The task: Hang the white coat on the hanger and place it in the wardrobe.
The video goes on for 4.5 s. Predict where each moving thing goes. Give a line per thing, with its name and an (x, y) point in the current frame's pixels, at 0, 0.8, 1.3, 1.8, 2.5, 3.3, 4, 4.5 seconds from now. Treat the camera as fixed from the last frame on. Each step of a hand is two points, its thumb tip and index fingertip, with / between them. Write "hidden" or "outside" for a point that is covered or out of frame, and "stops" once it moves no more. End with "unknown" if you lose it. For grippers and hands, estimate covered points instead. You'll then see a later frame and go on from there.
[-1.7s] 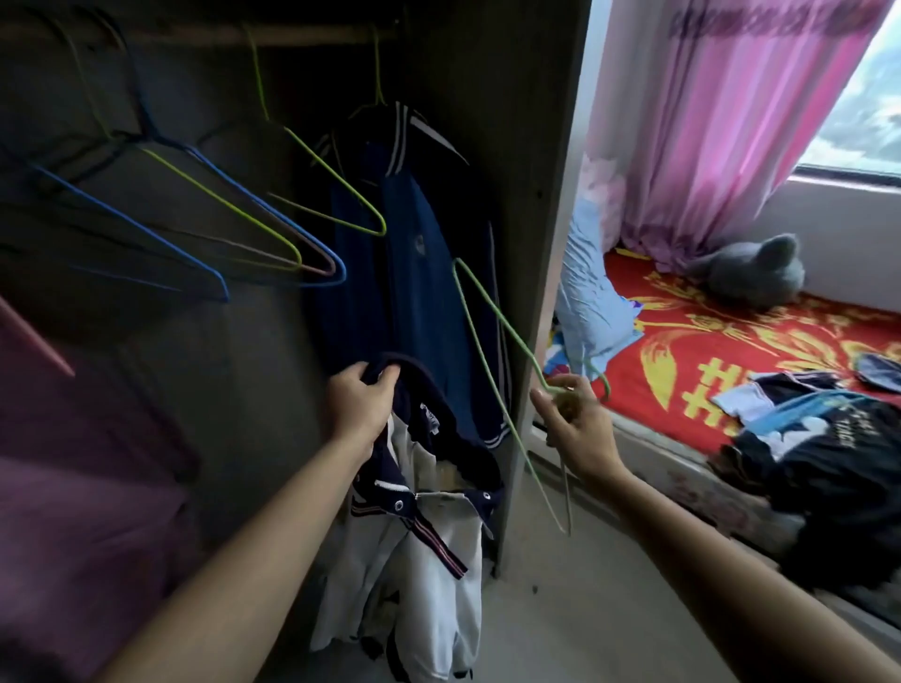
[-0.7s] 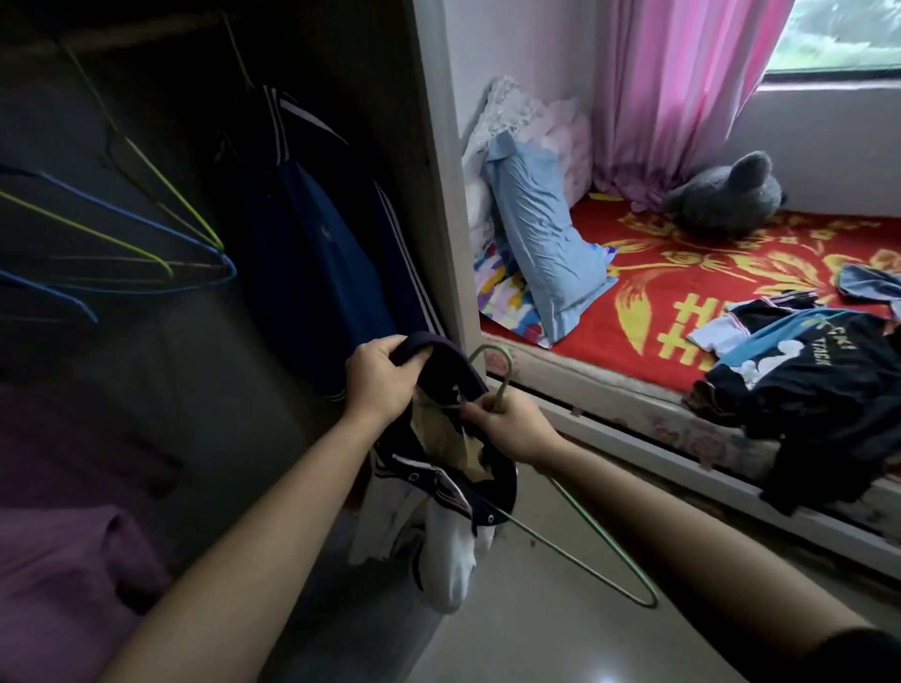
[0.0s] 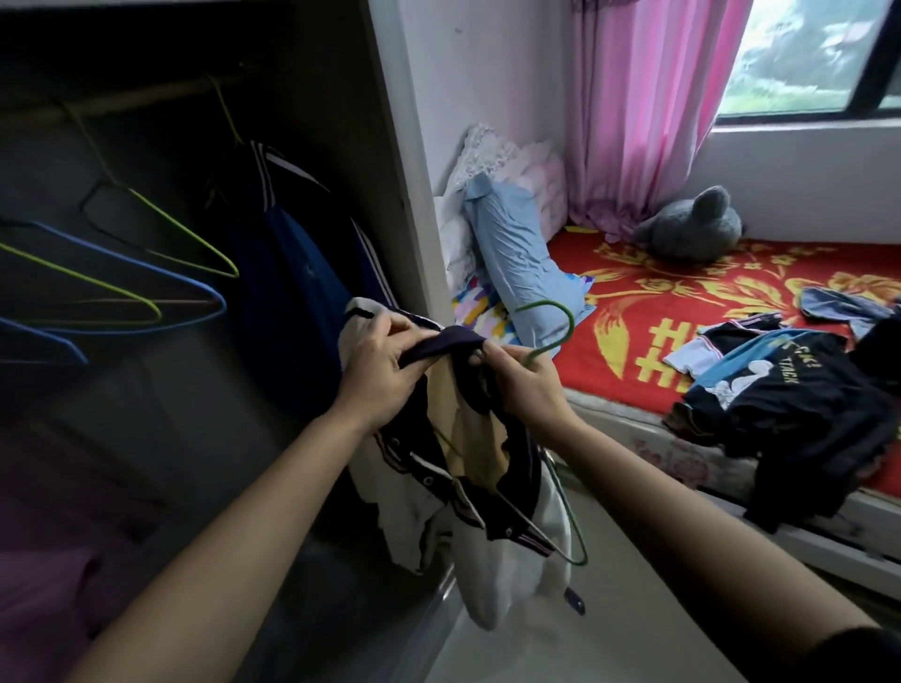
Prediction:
white coat with navy collar: (458, 472) (441, 473) (459, 473) (439, 459) (447, 474) (485, 459) (467, 457) (446, 451)
pale green wire hanger: (514, 437) (498, 379) (496, 363) (458, 341) (434, 371) (476, 339) (444, 336) (437, 311)
left hand: (436, 354)/(439, 331) (460, 313)/(442, 321) (483, 307)/(472, 325) (422, 288)/(421, 313) (444, 362)/(408, 368) (463, 307)/(464, 328) (417, 297)/(423, 320) (386, 289)/(380, 319)
right hand: (486, 339)/(472, 368) (549, 266)/(524, 316) (528, 326)/(535, 367) (551, 431)/(551, 436) (556, 322)/(559, 337) (536, 333)/(532, 302) (488, 324)/(498, 316) (489, 309)/(501, 303)

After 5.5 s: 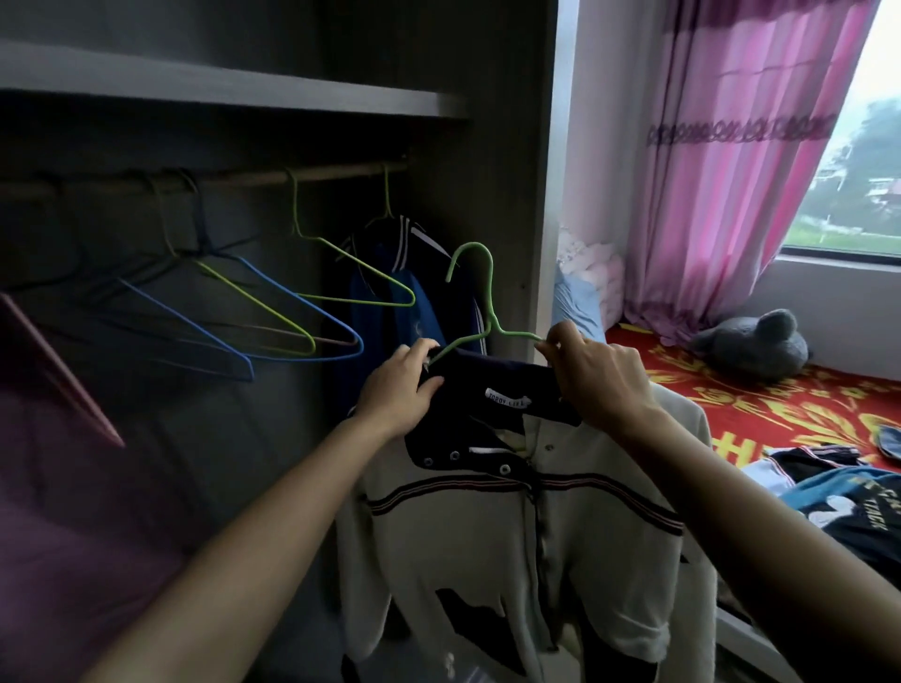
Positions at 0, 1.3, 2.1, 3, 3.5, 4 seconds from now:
white coat with navy collar: (514, 514) (428, 328) (427, 332) (402, 343) (375, 348) (369, 365)
pale green wire hanger: (493, 338) (384, 203) (384, 214) (350, 212) (343, 214) (329, 235)
lime green wire hanger: (331, 272) (305, 224) (266, 246) (283, 287) (271, 276) (235, 302)
left hand: (441, 377)/(437, 349) (316, 249)/(290, 219) (275, 254)/(252, 211) (279, 242)/(253, 231) (264, 237)/(244, 212) (396, 442)/(373, 395)
right hand: (540, 345)/(558, 342) (412, 219)/(413, 215) (419, 235)/(418, 228) (383, 241)/(371, 227) (372, 253)/(385, 232) (499, 461)/(525, 420)

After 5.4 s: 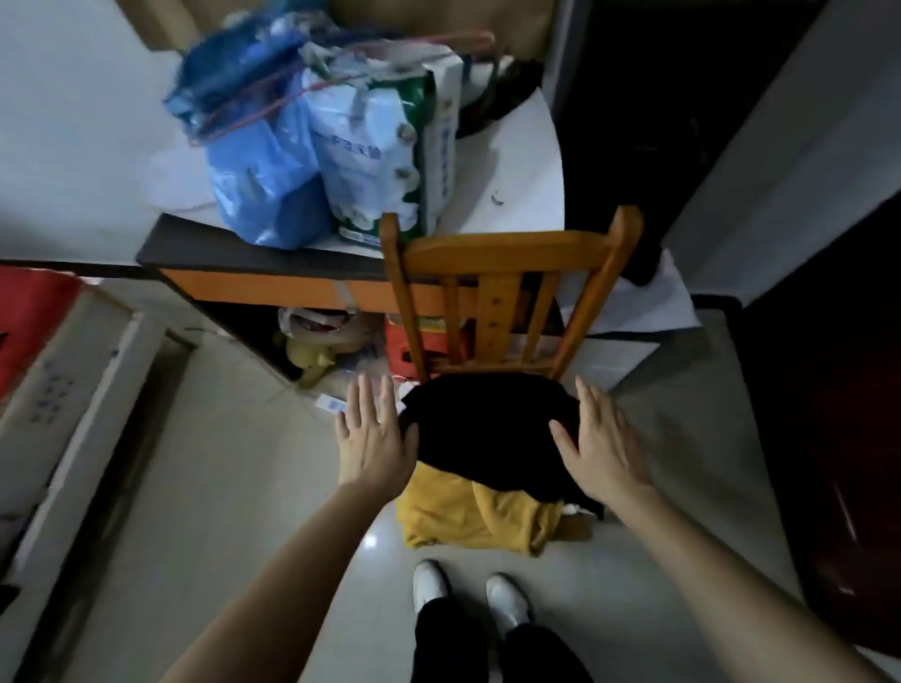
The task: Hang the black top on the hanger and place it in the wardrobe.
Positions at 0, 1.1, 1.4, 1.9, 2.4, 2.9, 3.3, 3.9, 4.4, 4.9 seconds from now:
black long-sleeved top: (493, 430) (498, 419) (484, 418) (409, 336) (466, 337) (438, 373) (322, 477) outside outside hidden
left hand: (416, 420)/(383, 376) (502, 444)/(505, 442) (433, 382)/(430, 387) (281, 221)/(289, 232) (253, 183)/(262, 130) (222, 182)/(278, 213) (18, 463)/(55, 437) outside unknown
right hand: (553, 418)/(582, 375) (572, 469)/(575, 456) (502, 435)/(521, 388) (468, 216)/(484, 260) (418, 152)/(420, 148) (515, 208)/(501, 243) (237, 306)/(207, 308) outside unknown

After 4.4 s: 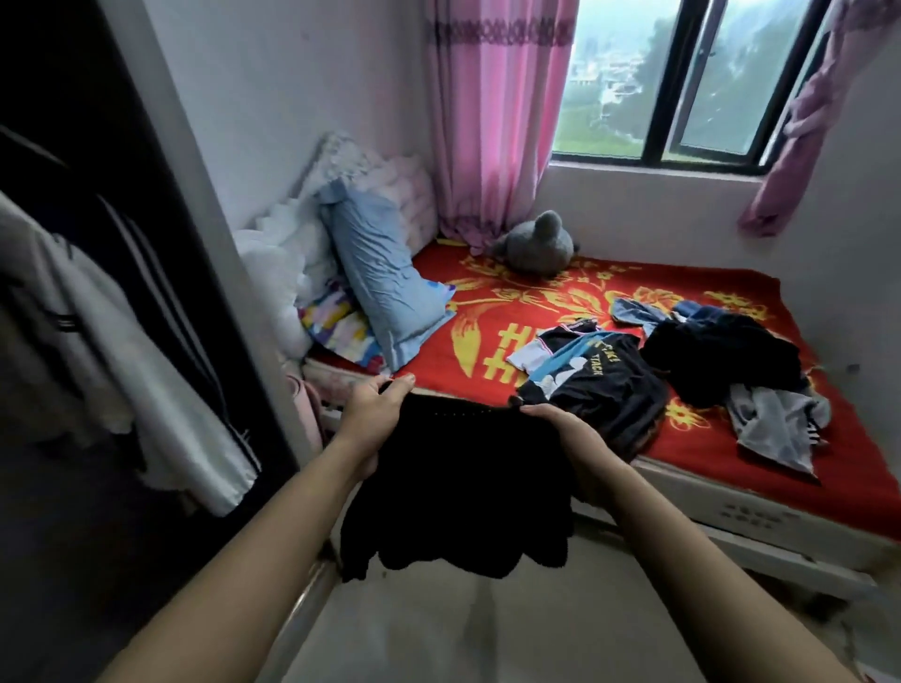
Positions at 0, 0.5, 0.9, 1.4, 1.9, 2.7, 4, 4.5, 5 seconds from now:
black long-sleeved top: (462, 486) (349, 466) (283, 514) (99, 548) outside (68, 441) outside outside outside
left hand: (414, 373)/(413, 391) (273, 344)/(257, 362) (165, 443)/(151, 444) outside outside outside outside outside outside
right hand: (518, 408)/(505, 424) (340, 383)/(324, 399) (217, 430)/(223, 441) (77, 451)/(64, 442) (87, 458)/(84, 450) (51, 310)/(41, 337) outside outside outside

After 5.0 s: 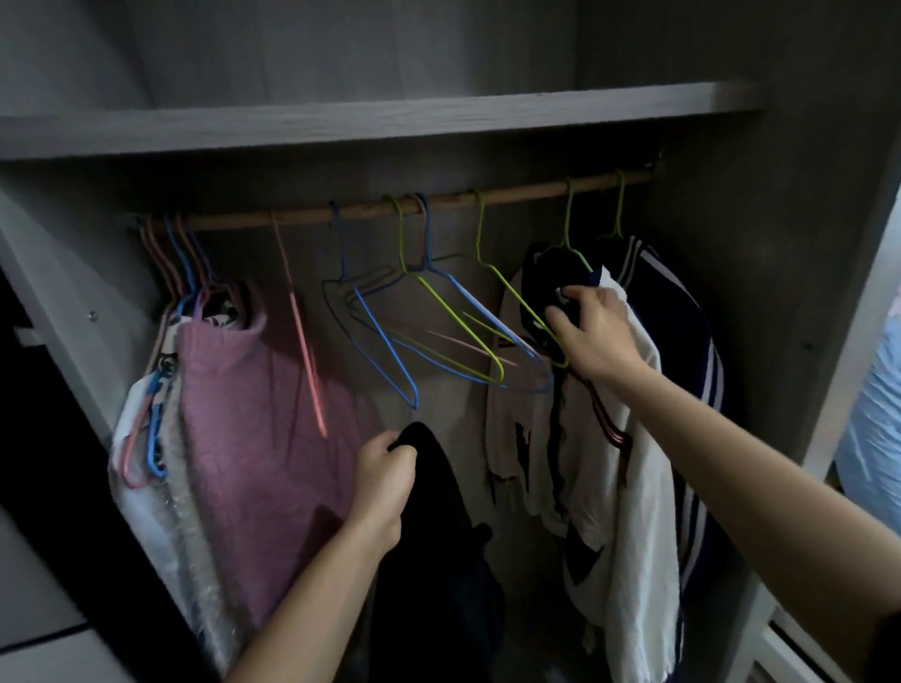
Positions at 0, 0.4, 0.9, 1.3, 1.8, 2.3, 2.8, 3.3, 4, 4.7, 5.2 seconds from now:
lime green wire hanger: (507, 307) (514, 278) (575, 345) (685, 560) outside outside outside (842, 678) (838, 638) (750, 580) (750, 569)
black long-sleeved top: (429, 570) (462, 542) (515, 606) outside outside outside outside outside outside outside outside
left hand: (409, 462)/(421, 444) (426, 448)/(444, 437) (471, 503)/(480, 483) (482, 519)/(493, 512) (516, 590)/(514, 588) (642, 589)/(639, 567) (652, 536)/(649, 510) (753, 559)/(786, 569) (739, 480)/(670, 479) (829, 482)/(734, 541) (777, 461)/(735, 528)
right hand: (552, 309)/(570, 292) (538, 289)/(530, 300) (615, 407)/(614, 435) (690, 522)/(683, 533) outside (767, 659)/(737, 674) (862, 625)/(864, 676) (887, 595)/(847, 612) (848, 550)/(857, 588) (897, 620)/(852, 600) outside/(768, 641)

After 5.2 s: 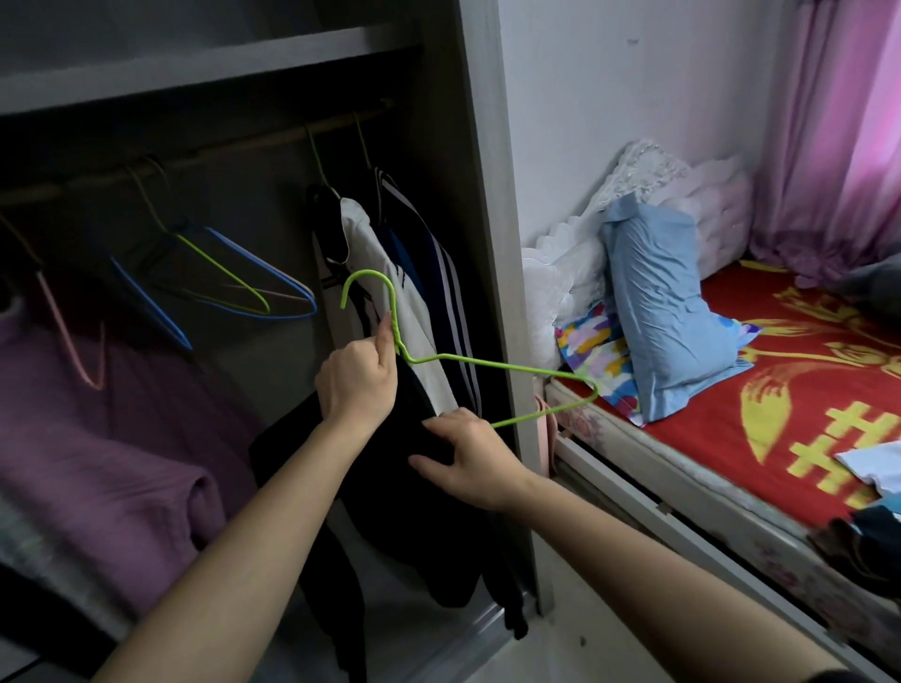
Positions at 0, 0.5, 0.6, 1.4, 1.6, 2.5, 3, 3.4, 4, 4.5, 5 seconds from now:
lime green wire hanger: (422, 394) (402, 409) (402, 411) (348, 401) (346, 392) (357, 402) (411, 382) (425, 390) (419, 382) (409, 391) (400, 408)
black long-sleeved top: (394, 493) (389, 544) (389, 549) (386, 492) (391, 497) (404, 494) (453, 506) (443, 519) (449, 495) (453, 513) (432, 520)
left hand: (386, 315)/(383, 367) (363, 339)/(362, 380) (359, 338)/(358, 385) (305, 353)/(304, 399) (304, 356)/(299, 396) (329, 357)/(318, 390) (394, 338)/(366, 391) (383, 332)/(365, 387) (397, 397)/(392, 396) (415, 394)/(408, 385) (374, 317)/(394, 347)
right hand: (415, 453)/(419, 431) (405, 499)/(431, 477) (410, 508)/(441, 485) (497, 440)/(490, 425) (498, 431)/(489, 416) (513, 408)/(510, 396) (446, 375)/(441, 371) (456, 395)/(465, 400) (456, 370)/(453, 375) (500, 392)/(489, 386) (516, 418)/(516, 450)

